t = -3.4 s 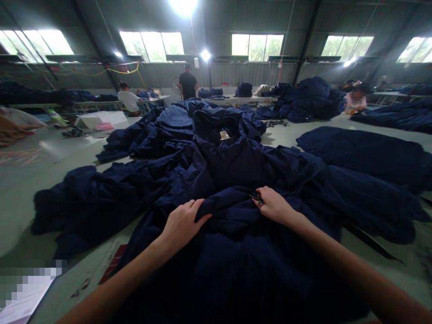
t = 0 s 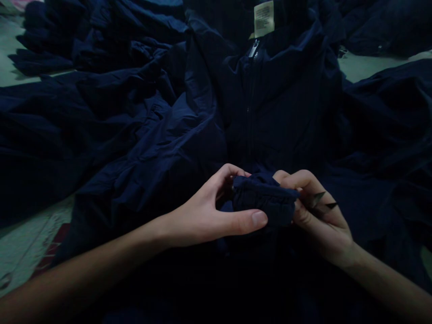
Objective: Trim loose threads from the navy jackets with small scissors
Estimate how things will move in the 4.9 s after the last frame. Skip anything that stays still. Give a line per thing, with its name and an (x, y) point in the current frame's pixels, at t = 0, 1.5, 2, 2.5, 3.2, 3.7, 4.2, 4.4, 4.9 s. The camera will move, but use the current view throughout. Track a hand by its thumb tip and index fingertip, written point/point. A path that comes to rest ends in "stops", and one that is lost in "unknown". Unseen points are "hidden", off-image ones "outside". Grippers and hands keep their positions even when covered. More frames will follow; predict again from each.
navy zip jacket: (248, 167) (247, 164) (250, 169) (251, 172) (251, 167) (257, 171) (256, 173) stops
small thread scissors: (317, 203) (317, 201) (317, 205) (328, 188) (320, 192) (328, 200) (323, 207) (327, 210) (323, 219)
left hand: (269, 222)/(251, 186) (255, 200)/(250, 168) (257, 186)/(257, 208) (261, 193)/(250, 213) (260, 218)/(248, 226) (252, 201)/(243, 226) (271, 212)/(235, 237) (278, 277)/(265, 233) (271, 276)/(242, 261)
right hand: (291, 199)/(282, 204) (275, 198)/(276, 179) (281, 187)/(272, 184) (297, 180)/(286, 171) (284, 193)/(277, 193) (300, 204)/(288, 215) (294, 215)/(287, 226) (296, 211)/(286, 228) (291, 235)/(306, 235)

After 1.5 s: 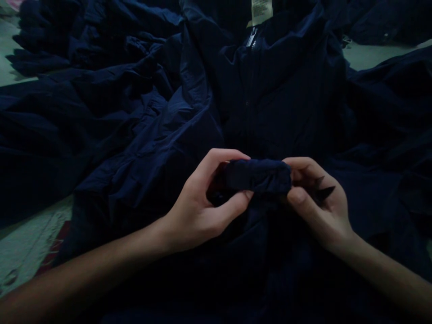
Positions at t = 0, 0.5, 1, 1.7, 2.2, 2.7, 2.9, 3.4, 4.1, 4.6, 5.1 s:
navy zip jacket: (246, 157) (249, 162) (250, 165) (250, 160) (256, 163) (255, 166) (252, 167) (253, 167) (254, 172) stops
small thread scissors: (319, 193) (318, 198) (330, 180) (322, 184) (331, 192) (325, 200) (329, 202) (326, 212) (353, 196) (324, 202) (328, 213)
left hand: (254, 194)/(249, 162) (256, 179)/(256, 203) (260, 185)/(250, 208) (259, 212)/(247, 220) (249, 194)/(241, 220) (269, 205)/(234, 232) (278, 271)/(265, 227) (270, 270)/(241, 255) (271, 231)/(274, 235) (277, 244)/(264, 225) (264, 291)/(242, 262)
right hand: (275, 192)/(276, 173) (281, 180)/(272, 178) (298, 172)/(286, 164) (285, 186)/(277, 187) (300, 196)/(288, 209) (295, 208)/(287, 220) (297, 203)/(287, 222) (292, 228)/(307, 228) (317, 188)/(329, 217) (302, 222)/(268, 217) (304, 241)/(307, 245)

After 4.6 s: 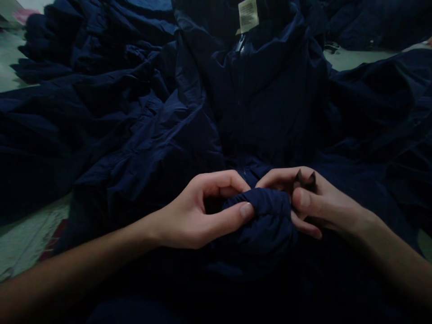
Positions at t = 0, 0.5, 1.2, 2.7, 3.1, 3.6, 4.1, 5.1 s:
small thread scissors: (304, 184) (307, 194) (318, 179) (293, 198) (316, 184) (312, 185) (295, 196) (306, 188)
left hand: (262, 226)/(251, 211) (250, 269)/(231, 246) (250, 222)/(252, 201) (258, 216)/(259, 208) (254, 239)/(250, 225) (254, 231)/(248, 226) (259, 230)/(261, 227) (250, 218)/(257, 226)
right hand: (281, 201)/(257, 206) (283, 217)/(293, 228) (291, 185)/(273, 181) (257, 209)/(259, 185) (274, 178)/(270, 182) (270, 176)/(267, 180) (262, 206)/(266, 193) (277, 184)/(277, 192)

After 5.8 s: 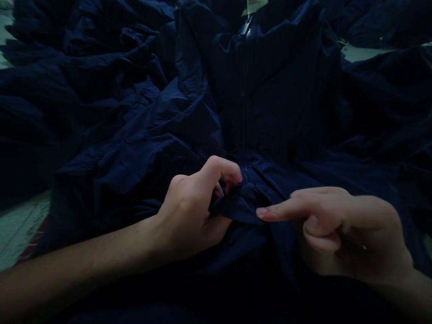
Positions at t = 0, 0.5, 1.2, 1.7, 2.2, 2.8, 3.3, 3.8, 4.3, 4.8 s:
small thread scissors: (351, 241) (378, 212) (339, 189) (329, 179) (280, 189) (281, 194) (282, 195) (282, 197) (280, 193) (281, 190)
left hand: (234, 198)/(237, 184) (272, 244)/(271, 224) (266, 252)/(265, 245) (264, 222)/(260, 216) (250, 193)/(247, 185) (249, 201)/(250, 197) (247, 197)/(249, 192) (247, 195)/(248, 186) (248, 197)/(251, 196) (249, 199)/(254, 200)
right hand: (294, 233)/(299, 253) (324, 195)/(314, 197) (305, 177)/(300, 188) (360, 174)/(311, 168) (267, 202)/(263, 182) (262, 205)/(256, 190) (270, 200)/(263, 192) (272, 199)/(268, 188) (266, 198)/(260, 186) (265, 205)/(258, 191)

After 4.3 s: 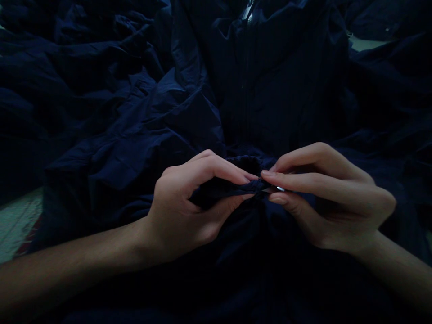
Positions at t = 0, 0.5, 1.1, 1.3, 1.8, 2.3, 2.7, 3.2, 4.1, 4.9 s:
small thread scissors: (283, 188) (285, 185) (281, 188) (282, 188) (282, 188) (310, 170) (306, 198) (322, 182) (304, 200) (279, 191)
left hand: (249, 192)/(252, 191) (250, 194)/(256, 196) (252, 197)/(259, 194) (253, 199)/(257, 194) (252, 199)/(259, 194) (255, 200)/(257, 190) (270, 211)/(260, 179) (267, 190)/(233, 224) (264, 257)/(271, 255) (243, 191)/(253, 199)
right hand: (268, 194)/(262, 181) (267, 201)/(260, 186) (269, 196)/(261, 190) (269, 197)/(262, 191) (272, 194)/(262, 191) (297, 179)/(294, 156) (269, 199)/(274, 181) (283, 181)/(277, 173) (267, 221)/(276, 191) (264, 204)/(262, 174)

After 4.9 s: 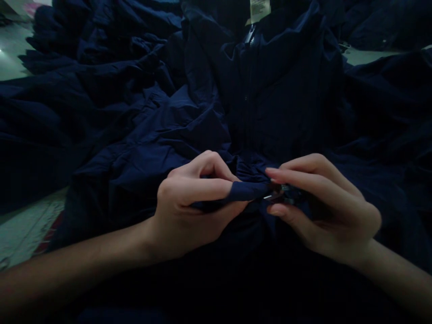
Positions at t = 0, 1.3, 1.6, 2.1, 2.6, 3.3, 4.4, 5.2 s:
small thread scissors: (280, 194) (274, 202) (303, 192) (285, 197) (306, 193) (315, 183) (304, 190) (289, 177)
left hand: (247, 195)/(256, 202) (248, 202)/(244, 219) (251, 198)/(249, 209) (268, 219)/(257, 224) (266, 203)/(255, 224) (261, 231)/(258, 219) (267, 250)/(251, 245) (270, 248)/(252, 230)
right hand: (267, 207)/(264, 179) (272, 210)/(276, 207) (274, 199)/(289, 191) (266, 210)/(269, 200) (284, 203)/(296, 194) (292, 190)/(306, 187) (272, 201)/(303, 199) (274, 186)/(282, 177)

